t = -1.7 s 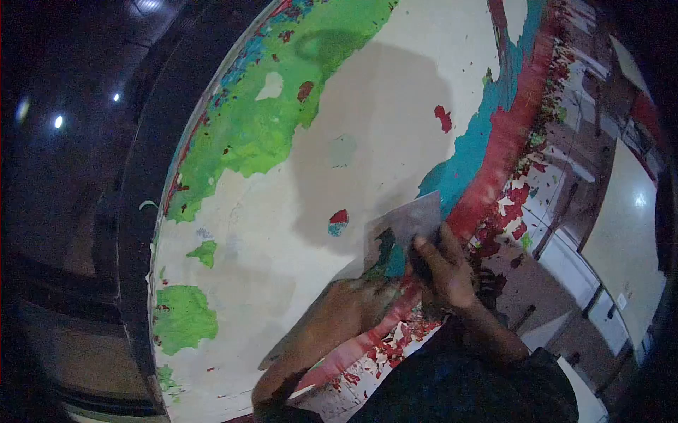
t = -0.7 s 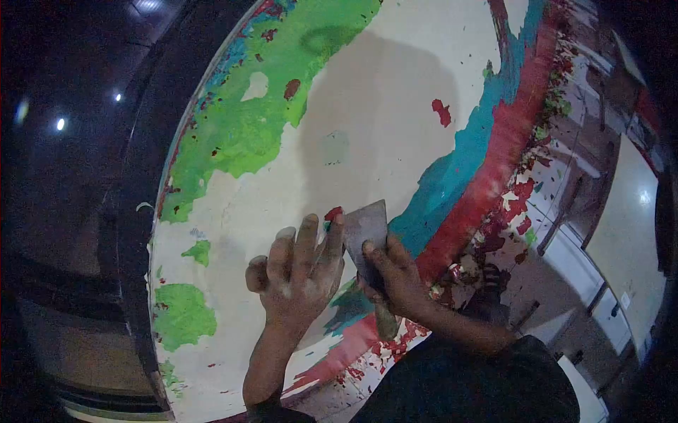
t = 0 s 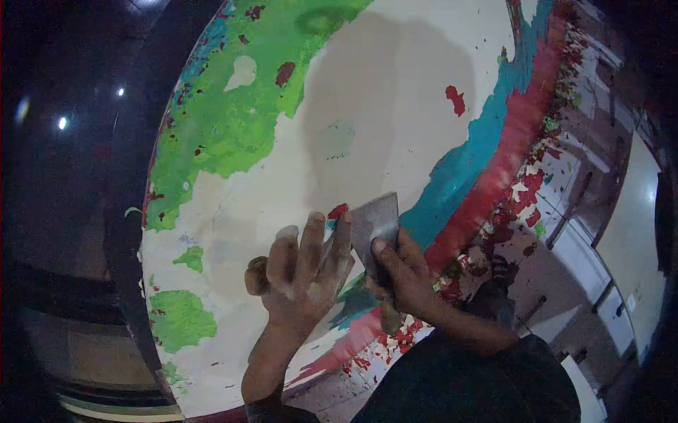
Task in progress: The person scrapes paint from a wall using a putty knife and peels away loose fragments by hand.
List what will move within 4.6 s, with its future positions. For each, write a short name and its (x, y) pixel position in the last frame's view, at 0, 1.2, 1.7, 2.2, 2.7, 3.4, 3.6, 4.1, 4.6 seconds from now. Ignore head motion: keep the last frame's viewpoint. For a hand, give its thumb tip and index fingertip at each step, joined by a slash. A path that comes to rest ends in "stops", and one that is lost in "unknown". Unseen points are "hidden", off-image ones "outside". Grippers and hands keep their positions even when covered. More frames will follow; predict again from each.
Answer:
left hand: (334, 244)/(340, 219) (333, 243)/(325, 224) (329, 242)/(326, 223) (337, 244)/(332, 221) (331, 255)/(349, 227) (334, 255)/(351, 224) (334, 252)/(345, 224) (323, 248)/(325, 233) (323, 244)/(325, 223)
right hand: (377, 240)/(374, 242) (379, 242)/(378, 240) (381, 244)/(378, 239) (372, 247)/(367, 242) (373, 245)/(367, 235) (370, 243)/(367, 231) (371, 242)/(367, 229) (381, 239)/(380, 227) (380, 242)/(379, 236)

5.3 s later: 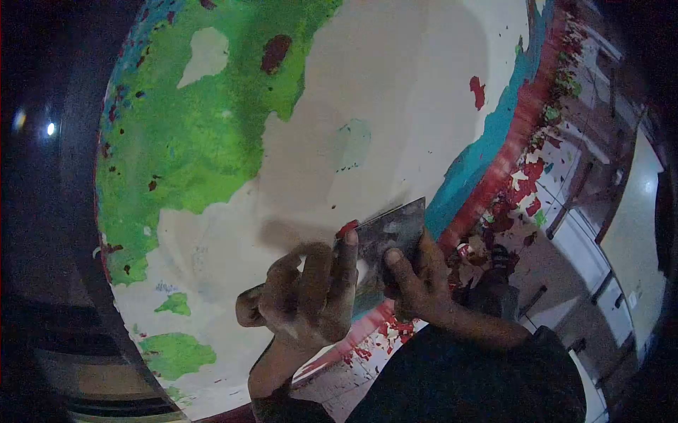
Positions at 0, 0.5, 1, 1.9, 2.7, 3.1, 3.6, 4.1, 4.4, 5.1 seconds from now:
left hand: (334, 254)/(354, 240) (329, 268)/(351, 245) (325, 269)/(333, 247) (339, 284)/(346, 276) (347, 256)/(356, 243) (343, 263)/(343, 264) (340, 246)/(342, 237) (345, 254)/(347, 242) (350, 276)/(348, 272) (335, 253)/(348, 231)
right hand: (390, 252)/(387, 236) (391, 248)/(387, 226) (396, 248)/(393, 227) (397, 253)/(397, 231) (397, 254)/(394, 231) (398, 249)/(403, 233) (391, 248)/(390, 231) (398, 256)/(391, 231) (405, 254)/(402, 229) (390, 247)/(385, 229)

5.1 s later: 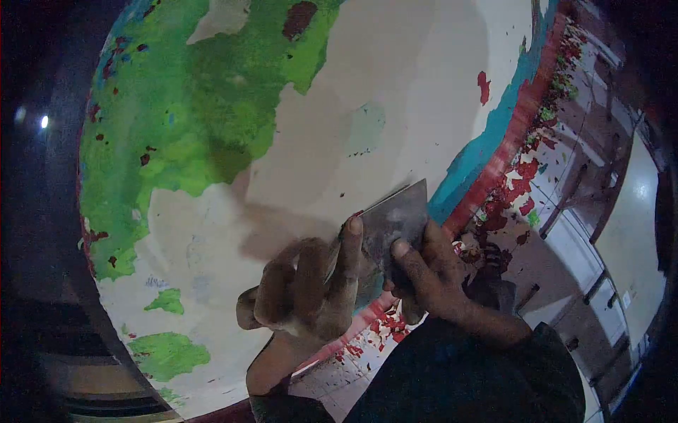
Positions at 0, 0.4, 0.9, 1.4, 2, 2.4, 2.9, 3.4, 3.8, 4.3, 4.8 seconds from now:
metal putty knife with wooden handle: (395, 240) (409, 249) (407, 231) (396, 233) (398, 230) (403, 241) (461, 254) (451, 302) (452, 302) (439, 292) (433, 273)
left hand: (338, 247)/(357, 223) (360, 267)/(359, 256) (347, 246)/(348, 236) (349, 247)/(345, 236) (344, 252)/(353, 235) (350, 267)/(358, 251) (372, 297)/(386, 282) (371, 274)/(371, 233) (357, 290)/(352, 250) (339, 283)/(340, 264) (347, 277)/(347, 251)
right hand: (396, 241)/(389, 223) (411, 253)/(409, 230) (407, 236)/(415, 222) (395, 240)/(398, 220) (399, 233)/(400, 217) (400, 241)/(397, 217) (459, 256)/(458, 231) (448, 310)/(448, 288) (451, 308)/(451, 291) (439, 304)/(440, 281) (434, 285)/(433, 255)

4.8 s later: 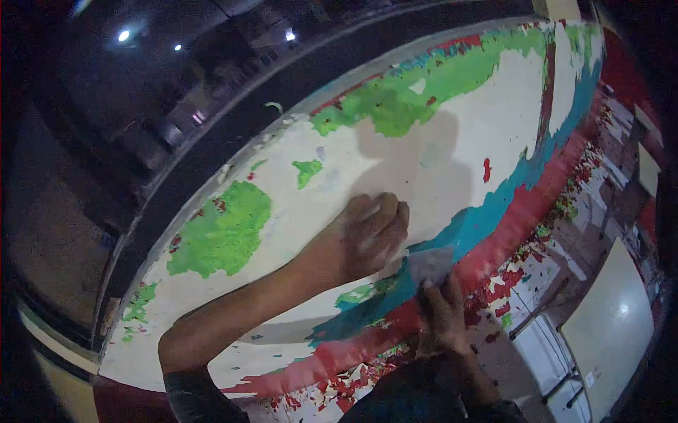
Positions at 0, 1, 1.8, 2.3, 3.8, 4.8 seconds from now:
metal putty knife with wooden handle: (429, 277) (438, 267) (449, 264) (454, 266) (413, 234) (492, 212)
left hand: (387, 236)/(397, 214) (372, 238)/(395, 210) (410, 176)/(418, 103) (415, 216)/(427, 159) (384, 239)/(376, 196) (466, 214)/(473, 189)
right hand: (429, 283)/(431, 266) (438, 269)/(438, 255) (449, 269)/(447, 253) (454, 271)/(452, 261) (415, 234)/(412, 231) (496, 210)/(491, 208)

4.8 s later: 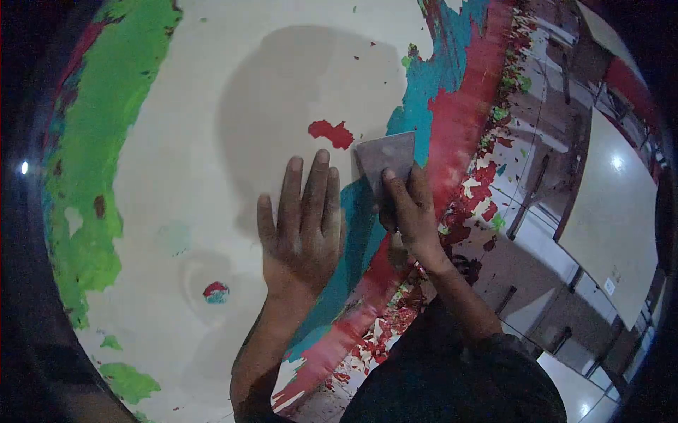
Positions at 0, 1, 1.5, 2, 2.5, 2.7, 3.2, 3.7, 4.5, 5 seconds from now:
metal putty knife with wooden handle: (387, 177) (361, 189) (357, 193) (359, 186) (362, 184) (361, 187) (363, 187) (369, 180) (369, 183) (372, 174)
left hand: (336, 211)/(326, 174) (332, 189)/(335, 153) (331, 192)/(343, 151) (338, 189)/(339, 149) (341, 176)/(345, 146) (328, 177)/(341, 139) (330, 183)/(343, 143) (339, 175)/(342, 147) (337, 170)/(340, 133) (334, 175)/(342, 144)
right hand: (390, 173)/(386, 167) (364, 184)/(352, 191) (359, 191)/(342, 202) (359, 186)/(345, 193) (363, 184)/(349, 189) (363, 188)/(350, 195) (364, 188)/(351, 199) (367, 185)/(358, 182) (371, 179)/(364, 178) (374, 174)/(364, 177)

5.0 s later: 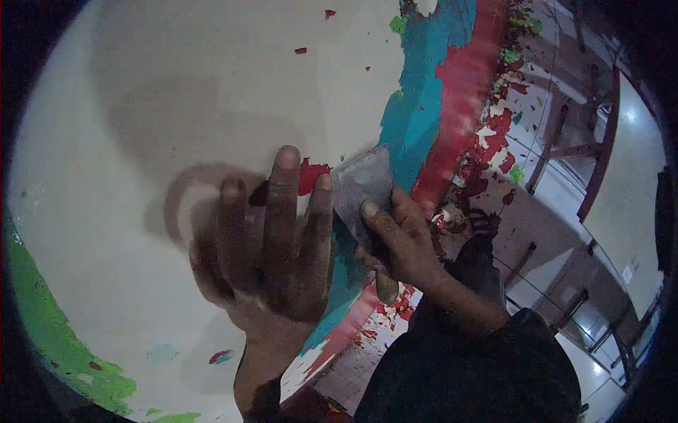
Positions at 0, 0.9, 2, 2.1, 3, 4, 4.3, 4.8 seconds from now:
metal putty knife with wooden handle: (367, 204) (365, 201) (363, 200) (364, 198) (368, 194) (387, 206) (374, 203) (375, 194)
left hand: (313, 221)/(315, 180) (302, 230)/(318, 183) (316, 213)/(312, 182) (321, 219)/(313, 183) (317, 218)/(296, 173) (333, 187)/(321, 171) (328, 189)/(315, 175) (333, 187)/(321, 160)
right hand: (369, 199)/(359, 192) (367, 202)/(361, 178) (360, 197)/(351, 186) (363, 197)/(354, 181) (371, 193)/(364, 179) (392, 210)/(382, 200) (375, 213)/(371, 208) (378, 202)/(373, 206)

